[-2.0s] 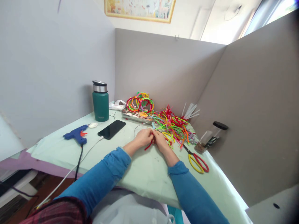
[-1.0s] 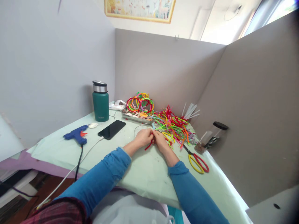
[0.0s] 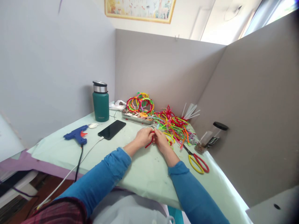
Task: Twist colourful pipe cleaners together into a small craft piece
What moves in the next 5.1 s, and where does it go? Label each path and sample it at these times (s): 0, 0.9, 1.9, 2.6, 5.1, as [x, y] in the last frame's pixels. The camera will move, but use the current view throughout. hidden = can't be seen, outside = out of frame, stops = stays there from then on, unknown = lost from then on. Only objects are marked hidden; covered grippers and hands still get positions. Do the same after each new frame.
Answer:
red pipe cleaner: [151, 141] [151, 140] [152, 133] [153, 134] [151, 132]

